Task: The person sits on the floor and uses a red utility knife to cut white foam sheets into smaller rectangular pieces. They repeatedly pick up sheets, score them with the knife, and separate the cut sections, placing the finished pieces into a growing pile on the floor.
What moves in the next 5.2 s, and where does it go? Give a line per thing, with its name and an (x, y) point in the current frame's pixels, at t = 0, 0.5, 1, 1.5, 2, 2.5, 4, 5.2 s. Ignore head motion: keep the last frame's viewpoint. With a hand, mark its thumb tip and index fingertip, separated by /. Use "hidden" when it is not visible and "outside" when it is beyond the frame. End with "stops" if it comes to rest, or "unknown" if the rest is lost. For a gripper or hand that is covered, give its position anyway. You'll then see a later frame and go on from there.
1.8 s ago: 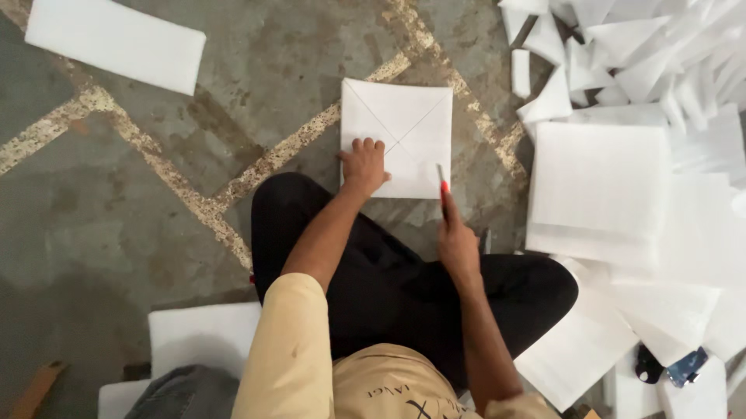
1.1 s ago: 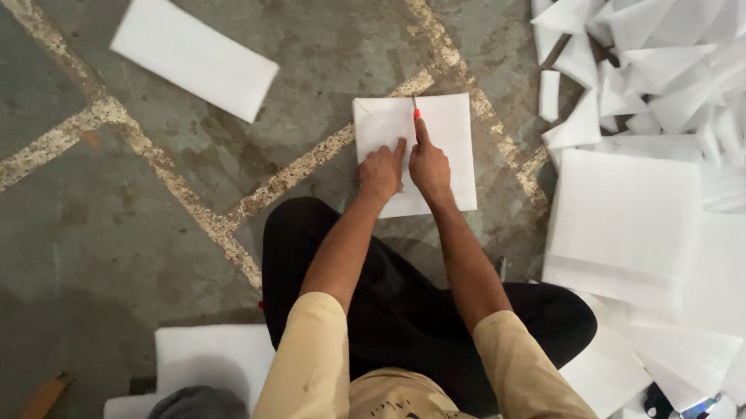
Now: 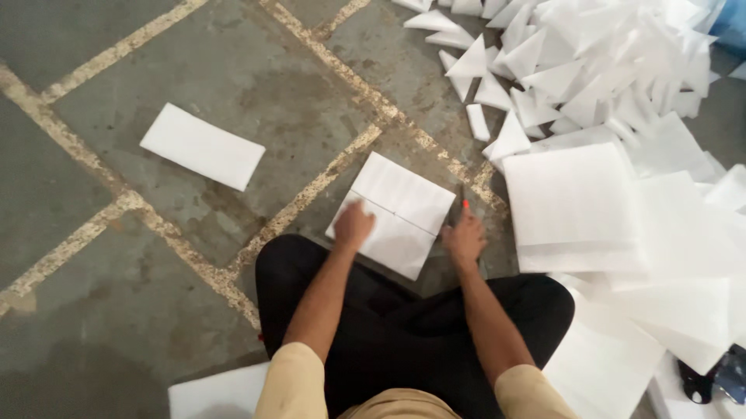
red utility knife: (465, 207) (475, 227) (475, 227) (475, 227) (475, 227) (475, 227) (433, 215) (358, 186)
square white foam sheet: (392, 214) (406, 224) (407, 219) (409, 280) (412, 234) (410, 284) hidden hidden
narrow rectangular white foam piece: (203, 147) (203, 147) (203, 147) (203, 147) (203, 147) (203, 147) (365, 185) (344, 187)
left hand: (371, 214)/(359, 201) (382, 203)/(376, 191) (397, 203)/(395, 197) (413, 271)/(411, 241) (373, 218)/(349, 195) (409, 253)/(393, 218) (351, 217)/(358, 203) (350, 203)/(350, 190)
right hand: (448, 229)/(467, 209) (436, 217)/(441, 207) (413, 229)/(409, 228) (413, 281)/(431, 238) (452, 244)/(479, 229) (405, 276)/(404, 242) (426, 232)/(433, 221) (370, 215)/(367, 188)

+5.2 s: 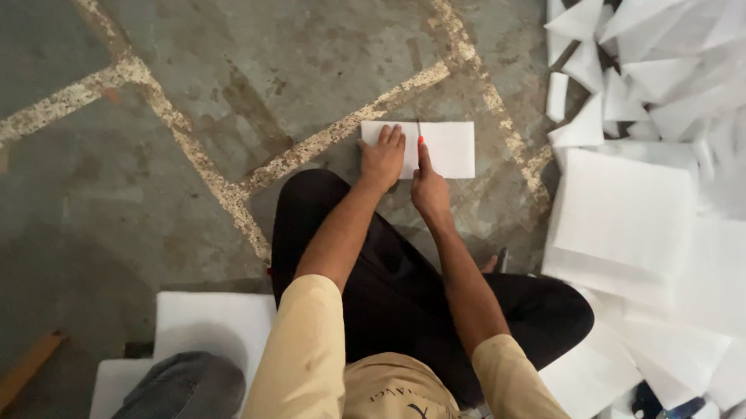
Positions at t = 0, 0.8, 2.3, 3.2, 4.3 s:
red utility knife: (421, 141) (426, 222) (444, 242) (432, 158) (533, 217)
narrow rectangular white foam piece: (417, 149) (414, 159) (434, 181) (454, 177) (459, 212)
left hand: (397, 151)/(400, 135) (391, 167)/(397, 136) (407, 154)/(411, 144) (413, 175)/(414, 144) (425, 181)/(410, 147)
right hand: (418, 173)/(424, 141) (424, 251)/(431, 219) (440, 268)/(449, 237) (433, 182)/(434, 153) (483, 202)/(490, 198)

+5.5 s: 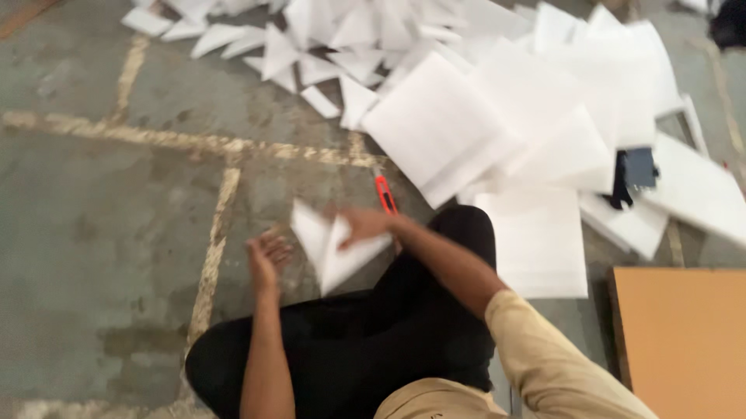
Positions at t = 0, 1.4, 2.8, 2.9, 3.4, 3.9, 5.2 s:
stack of white foam sheets: (455, 130) (481, 152) outside (99, 417) outside (55, 379) (55, 379)
square white foam sheet: hidden hidden (282, 247) (282, 247) (283, 243) (362, 94) (235, 239)
left hand: (249, 241)/(269, 234) (480, 157)/(449, 130) (93, 411)/(30, 413) (120, 416)/outside outside (212, 203)/(172, 183) outside
right hand: (342, 247)/(323, 211) (563, 178)/(554, 175) (197, 397)/(199, 370) (248, 378)/(227, 360) (321, 239)/(330, 211) (393, 110)/(395, 108) (305, 220)/(302, 224)

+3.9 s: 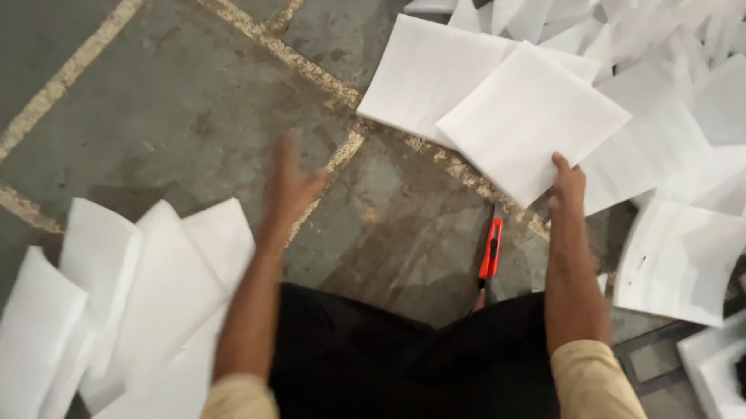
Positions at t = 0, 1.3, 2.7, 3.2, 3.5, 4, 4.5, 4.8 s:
red utility knife: (491, 247) (491, 247) (363, 197) (338, 157) (333, 155) (327, 154) (402, 298) (404, 266)
square white foam sheet: (533, 122) (327, 231) (356, 210) (347, 208) (346, 205) (346, 209) (349, 212) (366, 197)
left hand: (321, 176)/(293, 140) outside (360, 241)/(347, 184) (361, 243)/(345, 184) (362, 243)/(344, 183) (364, 244)/(343, 185) (367, 242)/(344, 184) (378, 229)/(365, 213)
right hand: (555, 153)/(557, 149) (399, 232)/(393, 232) (383, 217)/(384, 184) (366, 181)/(357, 150) (364, 178)/(352, 147) (358, 169)/(345, 143) (429, 320)/(414, 287) (428, 293)/(421, 255)

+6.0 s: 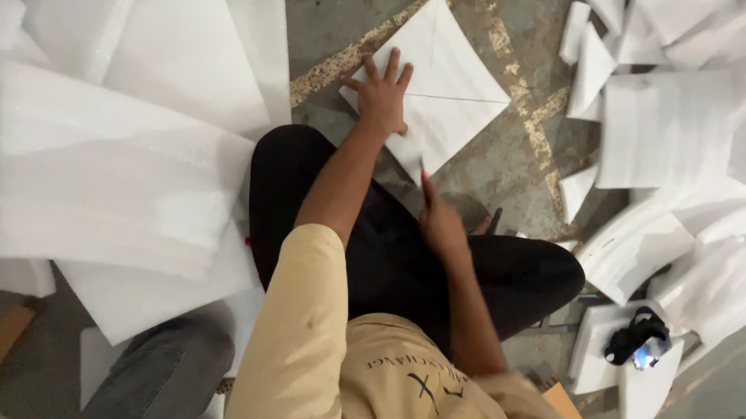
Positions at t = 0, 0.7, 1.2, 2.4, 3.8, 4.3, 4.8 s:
red utility knife: (424, 180) (436, 61) (431, 139) (443, 45) (558, 185) stops
square white foam sheet: (427, 95) (426, 97) (428, 97) (430, 95) (452, 129) (445, 132) (441, 209)
left hand: (402, 135)/(408, 61) (407, 143)/(402, 71) (408, 140)/(404, 68) (407, 123)/(417, 75) (457, 121)/(444, 96) (439, 91)/(428, 64) (438, 221)/(441, 164)
right hand: (427, 206)/(428, 174) (432, 101)/(440, 61) (433, 168)/(432, 130) (439, 82)/(444, 48) (480, 138)/(467, 124) (450, 185)/(455, 163) (449, 233)/(469, 170)

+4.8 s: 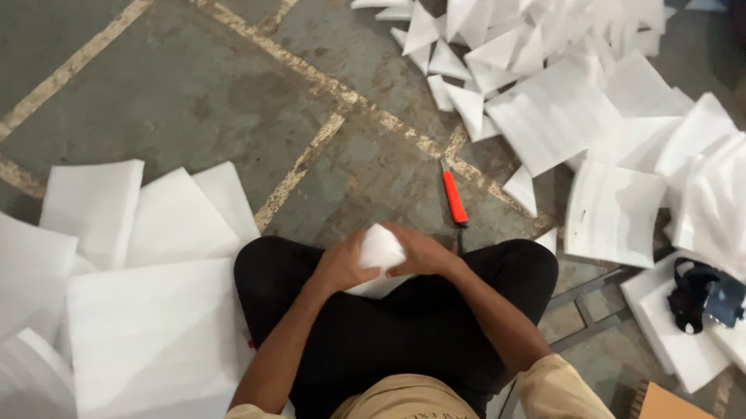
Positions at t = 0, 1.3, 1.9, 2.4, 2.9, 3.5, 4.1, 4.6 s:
red utility knife: (453, 196) (453, 196) (445, 185) (431, 165) (304, 146) (291, 128) (360, 222) (312, 130)
square white foam sheet: (157, 346) (157, 346) (140, 155) (335, 174) (333, 173) (337, 176) (347, 177) (343, 176)
left hand: (379, 270)/(364, 228) (147, 297)/(68, 302) (89, 207)/(45, 211) (314, 178)/(278, 165) (328, 210)/(309, 161) (328, 211)/(311, 161) (345, 212)/(331, 188) (339, 211)/(319, 164)

